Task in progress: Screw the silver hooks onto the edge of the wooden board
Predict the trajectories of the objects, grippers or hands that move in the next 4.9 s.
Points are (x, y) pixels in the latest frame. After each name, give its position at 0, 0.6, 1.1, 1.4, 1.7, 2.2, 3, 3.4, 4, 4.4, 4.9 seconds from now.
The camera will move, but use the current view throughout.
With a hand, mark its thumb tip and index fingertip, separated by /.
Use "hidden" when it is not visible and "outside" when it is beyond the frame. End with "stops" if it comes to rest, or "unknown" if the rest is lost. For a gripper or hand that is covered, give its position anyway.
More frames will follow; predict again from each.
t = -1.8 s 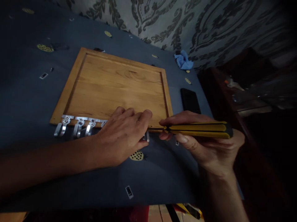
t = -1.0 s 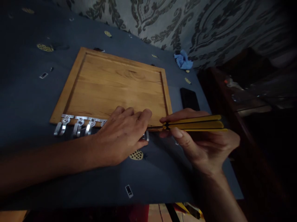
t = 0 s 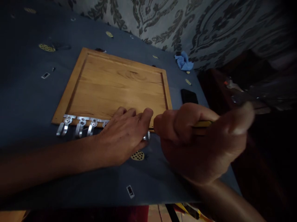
yellow and black screwdriver: (199, 126) (199, 130) (202, 131) (204, 131) (205, 129) (195, 118) (213, 116) (205, 117) (211, 129) (211, 129) (222, 129)

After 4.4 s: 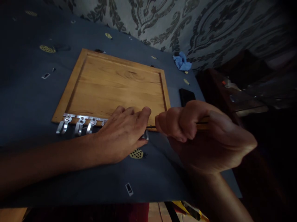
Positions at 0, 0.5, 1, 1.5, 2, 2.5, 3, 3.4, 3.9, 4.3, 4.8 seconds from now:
yellow and black screwdriver: (200, 124) (210, 124) (209, 123) (204, 124) (196, 129) (199, 130) (225, 128) (229, 128) hidden (206, 121) (192, 117)
left hand: (144, 137)/(147, 120) (142, 137)/(144, 120) (142, 138)/(144, 122) (143, 138)/(144, 122) (143, 137)/(145, 120) (143, 138)/(145, 120) (144, 140)/(145, 122) (128, 104)/(133, 102) (121, 134)/(123, 120) (132, 139)/(134, 119) (134, 138)/(135, 120)

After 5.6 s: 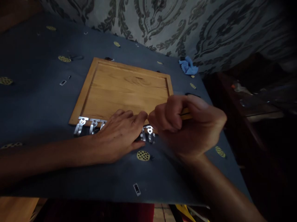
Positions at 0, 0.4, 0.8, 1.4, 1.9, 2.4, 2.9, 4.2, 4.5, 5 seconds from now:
yellow and black screwdriver: (185, 115) (178, 119) (183, 117) (185, 117) (201, 118) (186, 118) (182, 116) (172, 118) (173, 118) (181, 115)
right hand: (184, 99)/(184, 133) (176, 101)/(186, 128) (189, 101)/(184, 128) (187, 90)/(182, 125) (224, 77)/(226, 135) (193, 95)/(192, 131) (186, 98)/(190, 102) (178, 83)/(180, 132) (189, 81)/(180, 129) (199, 93)/(179, 121)

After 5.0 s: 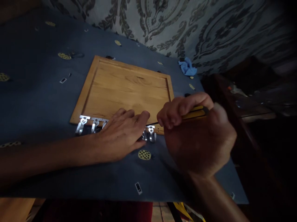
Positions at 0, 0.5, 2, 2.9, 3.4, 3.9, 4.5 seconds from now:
yellow and black screwdriver: (188, 115) (184, 124) hidden (186, 124) (207, 123) (202, 118) (199, 115)
left hand: (143, 139)/(145, 123) (142, 138)/(145, 123) (142, 139)/(146, 122) (142, 138)/(145, 122) (142, 140)/(144, 123) (143, 140)/(145, 125) (138, 102)/(142, 92)
right hand: (209, 92)/(185, 120) (180, 123)/(172, 121) unknown

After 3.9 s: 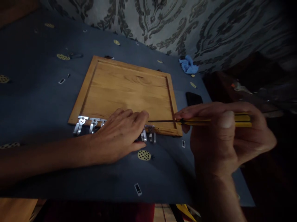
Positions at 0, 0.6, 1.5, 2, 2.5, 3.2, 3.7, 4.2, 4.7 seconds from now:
yellow and black screwdriver: (202, 117) (199, 113) (190, 121) (208, 124) (207, 125) (201, 121) (194, 121) (197, 123) (192, 121)
left hand: (142, 140)/(144, 124) (135, 101)/(139, 91) (122, 107)/(122, 99) (154, 141)/(156, 119) (151, 140)/(155, 122) stops

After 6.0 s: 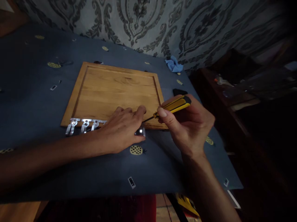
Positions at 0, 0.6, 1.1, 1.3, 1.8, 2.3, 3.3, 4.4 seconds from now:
yellow and black screwdriver: (168, 109) (169, 109) (183, 107) (181, 107) (175, 108) (176, 110) (169, 107) (143, 117)
left hand: (142, 135)/(143, 117) (142, 136)/(142, 117) (142, 136)/(143, 117) (143, 136)/(143, 117) (142, 136)/(143, 116) (143, 136)/(143, 117) (119, 67)/(125, 56) (100, 145)/(105, 119)
right hand: (152, 110)/(162, 114) (154, 112)/(160, 111) (172, 102)/(172, 106) (172, 100)/(172, 108) (164, 104)/(165, 109) (164, 104)/(167, 110) (160, 104)/(162, 109) (131, 119)/(132, 112)

